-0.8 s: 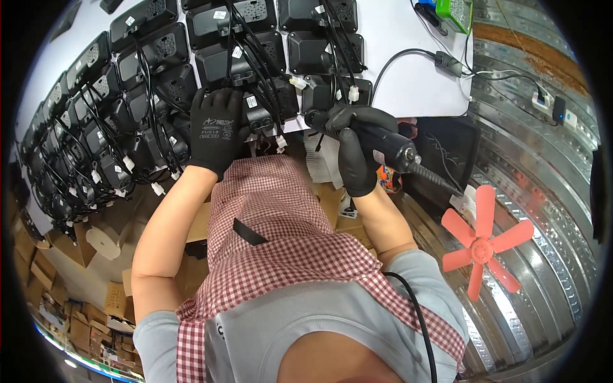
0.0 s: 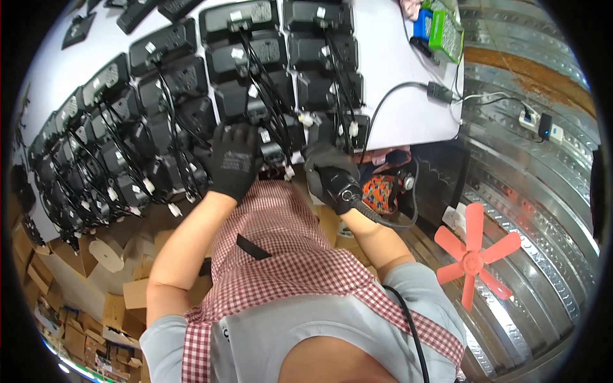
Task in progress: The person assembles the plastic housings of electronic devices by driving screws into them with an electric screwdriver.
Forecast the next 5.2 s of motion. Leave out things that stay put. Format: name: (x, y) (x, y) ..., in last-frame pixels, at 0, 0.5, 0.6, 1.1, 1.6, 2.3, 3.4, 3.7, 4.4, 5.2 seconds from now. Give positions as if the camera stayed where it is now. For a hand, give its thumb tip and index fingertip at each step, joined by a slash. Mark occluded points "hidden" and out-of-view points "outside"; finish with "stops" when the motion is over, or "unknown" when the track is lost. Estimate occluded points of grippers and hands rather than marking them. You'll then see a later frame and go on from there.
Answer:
black corded electric screwdriver: (334, 172) (399, 6) outside outside outside outside outside outside (213, 11) outside
left hand: (258, 158)/(254, 127) (268, 87)/(260, 52) (271, 42)/(253, 14) (270, 32)/(247, 9) (268, 33)/(250, 10) (268, 30)/(253, 6) (264, 36)/(249, 10) (261, 37)/(247, 12) (259, 25)/(261, 17) (261, 33)/(250, 9)
right hand: (310, 172)/(321, 164) outside outside outside outside outside outside outside (198, 17)/(204, 1) outside

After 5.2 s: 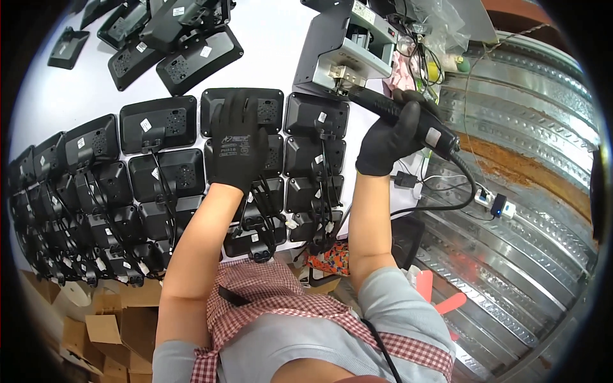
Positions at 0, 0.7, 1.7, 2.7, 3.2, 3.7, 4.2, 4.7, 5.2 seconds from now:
black corded electric screwdriver: (403, 118) (262, 162) (357, 152) (284, 203) (244, 188) (272, 197) (314, 238) (304, 241) (251, 225)
left hand: (262, 129)/(255, 99) (271, 175)/(263, 151) (265, 173)/(257, 147) (272, 172)/(267, 150) (270, 170)/(266, 150) (264, 189)/(261, 169) (201, 195)/(223, 187) (200, 197)/(224, 193) (269, 197)/(263, 169)
right hand: (412, 102)/(427, 100) (236, 158)/(249, 136) (332, 138)/(338, 126) (268, 195)/(281, 173) (231, 184)/(238, 159) (272, 186)/(278, 158) (344, 244)/(363, 210) (340, 247)/(356, 218) (230, 220)/(236, 203)

